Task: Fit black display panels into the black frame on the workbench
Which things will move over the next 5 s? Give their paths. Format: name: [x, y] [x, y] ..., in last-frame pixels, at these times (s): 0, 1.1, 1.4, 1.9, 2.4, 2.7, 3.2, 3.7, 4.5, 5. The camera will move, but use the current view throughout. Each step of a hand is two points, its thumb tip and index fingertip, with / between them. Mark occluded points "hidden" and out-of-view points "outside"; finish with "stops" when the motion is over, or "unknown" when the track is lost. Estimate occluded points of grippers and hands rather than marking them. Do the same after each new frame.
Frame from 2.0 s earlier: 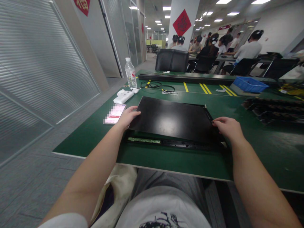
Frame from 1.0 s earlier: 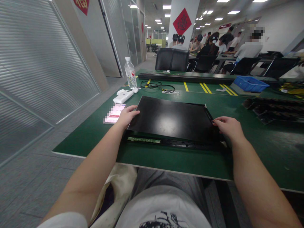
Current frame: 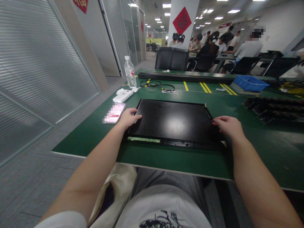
left hand: [143, 116]/[140, 114] [142, 117]/[140, 115] [141, 117]/[140, 114] [141, 118]/[139, 114] [141, 118]/[139, 113] [141, 118]/[139, 114] [142, 118]/[140, 114] [143, 118]/[140, 114] [145, 136]/[150, 122] [146, 137]/[151, 124]

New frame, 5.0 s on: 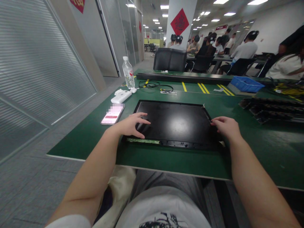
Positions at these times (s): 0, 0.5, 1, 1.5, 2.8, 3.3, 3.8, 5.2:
left hand: [144, 138]/[150, 125] [146, 138]/[150, 125] [135, 118]/[136, 115] [132, 120]/[138, 116] [133, 120]/[138, 114] [134, 117]/[133, 116] [133, 117]/[133, 115] [133, 118]/[135, 117]

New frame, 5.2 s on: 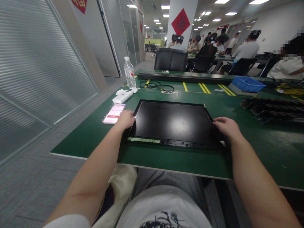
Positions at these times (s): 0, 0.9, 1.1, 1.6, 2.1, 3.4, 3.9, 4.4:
black display panel: [172, 121] [173, 117] [173, 117] [173, 117] [171, 116] [188, 113] [226, 103] hidden
left hand: [134, 117]/[136, 116] [137, 112]/[136, 107] [139, 113]/[136, 107] [143, 110]/[141, 107] [140, 109]/[142, 105] [139, 106]/[141, 105] [133, 104]/[140, 106] [137, 106]/[140, 108]
right hand: [213, 123]/[213, 122] [214, 124]/[213, 124] [214, 124]/[212, 124] [213, 123]/[212, 123] [212, 123]/[210, 123] [231, 114]/[230, 115] [245, 115]/[248, 114] unknown

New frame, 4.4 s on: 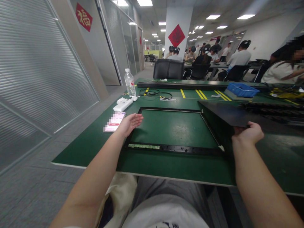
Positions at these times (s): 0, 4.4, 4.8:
black display panel: hidden [178, 115] [166, 115]
left hand: [137, 114]/[140, 116] [135, 115]/[137, 111] [125, 111]/[128, 106]

